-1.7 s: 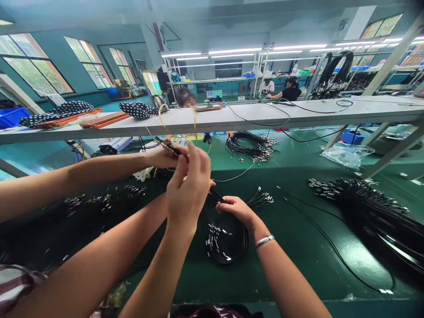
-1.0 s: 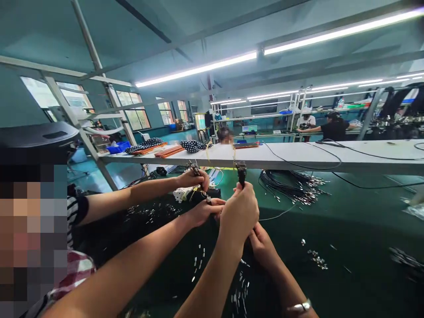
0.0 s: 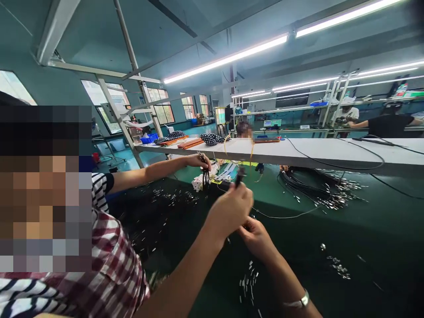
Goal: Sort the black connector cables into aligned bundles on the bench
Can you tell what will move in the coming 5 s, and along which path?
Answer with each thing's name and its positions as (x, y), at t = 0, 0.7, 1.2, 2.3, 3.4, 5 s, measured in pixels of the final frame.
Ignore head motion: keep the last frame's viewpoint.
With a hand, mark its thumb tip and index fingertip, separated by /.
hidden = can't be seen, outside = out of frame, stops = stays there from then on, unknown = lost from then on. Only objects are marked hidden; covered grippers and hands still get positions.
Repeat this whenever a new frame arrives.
left hand: (243, 201)/(243, 196) (220, 189)/(232, 183) (217, 179)/(214, 177) (225, 195)/(225, 195) (204, 197)/(207, 197) unknown
right hand: (235, 222)/(230, 218) (229, 288)/(227, 289) (200, 250)/(200, 248) (214, 225)/(215, 215) (203, 223)/(204, 223) (237, 254)/(237, 255)

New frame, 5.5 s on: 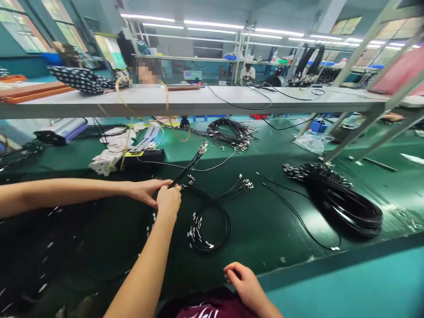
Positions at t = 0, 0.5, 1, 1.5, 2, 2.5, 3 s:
small bundle of black cables with white labels: (150, 226) (150, 226) (150, 226) (150, 226) (156, 260) (159, 280) (131, 275)
right hand: (228, 270)/(224, 273) (224, 275)/(218, 276) (222, 292)/(215, 293) (182, 294)/(177, 301) (141, 226)/(151, 222) (138, 243)/(142, 243) (124, 234)/(135, 231)

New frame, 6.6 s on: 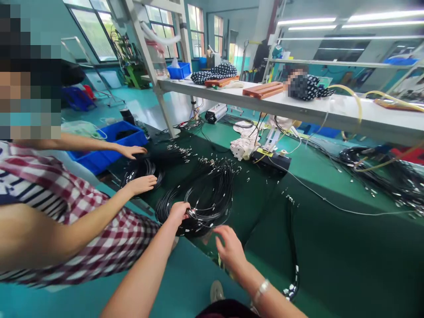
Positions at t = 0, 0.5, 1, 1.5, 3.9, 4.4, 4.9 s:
small bundle of black cables with white labels: (291, 284) (291, 284) (291, 284) (291, 284) (348, 273) (381, 287) (370, 280)
left hand: (193, 199)/(193, 199) (188, 203)/(191, 206) (199, 207)/(204, 210) (205, 218)/(201, 212) unknown
right hand: (222, 246)/(215, 243) (202, 215)/(203, 214) (209, 216)/(208, 214) (307, 265)/(301, 262) (301, 226)/(303, 224) (306, 230)/(308, 231) (308, 233)/(306, 236)

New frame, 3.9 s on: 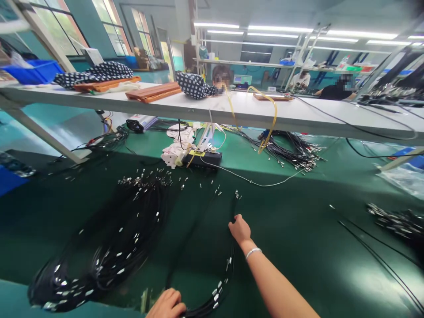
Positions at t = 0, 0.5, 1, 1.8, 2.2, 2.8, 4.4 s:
small bundle of black cables with white labels: (219, 288) (230, 288) (228, 284) (224, 287) (225, 292) (225, 295) (233, 314)
right hand: (232, 222)/(235, 219) (235, 225)/(239, 224) (238, 227)/(238, 230) (237, 217)/(240, 223) (235, 222)/(239, 228) (241, 220)/(237, 222) (264, 216)/(264, 219)

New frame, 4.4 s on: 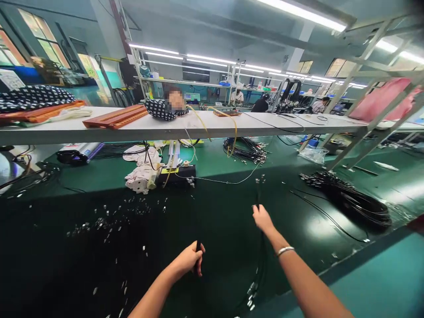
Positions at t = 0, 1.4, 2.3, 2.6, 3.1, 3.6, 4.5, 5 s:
small bundle of black cables with white labels: (253, 290) (239, 302) (239, 298) (239, 298) (239, 298) (239, 298) (239, 289) (237, 291)
left hand: (201, 253)/(203, 252) (195, 255)/(195, 247) outside outside outside outside unknown
right hand: (248, 205)/(248, 208) (234, 241)/(235, 233) outside/(140, 317) outside/(140, 311) outside/(130, 317) (237, 246)/(237, 245) (239, 234)/(239, 231) (238, 235)/(239, 233)

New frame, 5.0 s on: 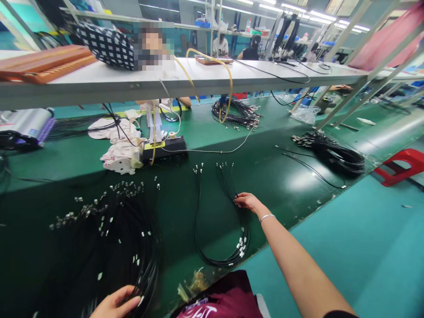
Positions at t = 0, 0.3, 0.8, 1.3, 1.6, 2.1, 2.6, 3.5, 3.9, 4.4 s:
small bundle of black cables with white labels: (241, 245) (236, 261) (236, 261) (236, 261) (236, 261) (236, 261) (236, 261) (236, 261) (236, 261) hidden
single black connector cable: hidden hidden (125, 292) outside hidden (138, 317) (142, 275) (155, 292) (149, 270) outside
black connector cable strands: hidden hidden hidden hidden hidden (74, 304) outside outside hidden hidden
right hand: (237, 200)/(238, 199) (221, 216)/(219, 211) (139, 283)/(137, 290) (55, 299)/(59, 292) unknown

